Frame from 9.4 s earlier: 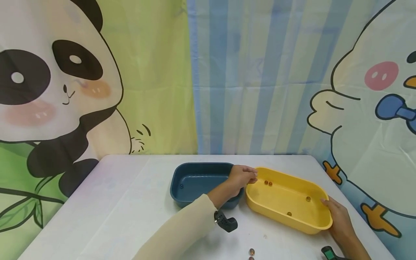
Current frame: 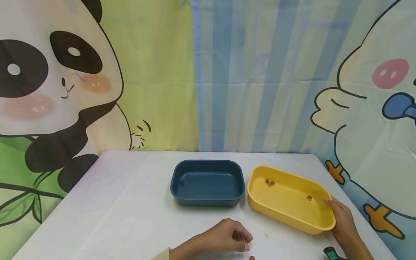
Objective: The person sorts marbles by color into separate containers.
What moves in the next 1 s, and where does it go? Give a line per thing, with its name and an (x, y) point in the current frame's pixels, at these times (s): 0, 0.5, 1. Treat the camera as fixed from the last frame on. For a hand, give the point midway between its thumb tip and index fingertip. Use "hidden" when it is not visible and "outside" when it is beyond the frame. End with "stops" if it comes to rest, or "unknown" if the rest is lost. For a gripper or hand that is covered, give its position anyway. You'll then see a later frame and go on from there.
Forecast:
left hand: (249, 247) (255, 256) (256, 258)

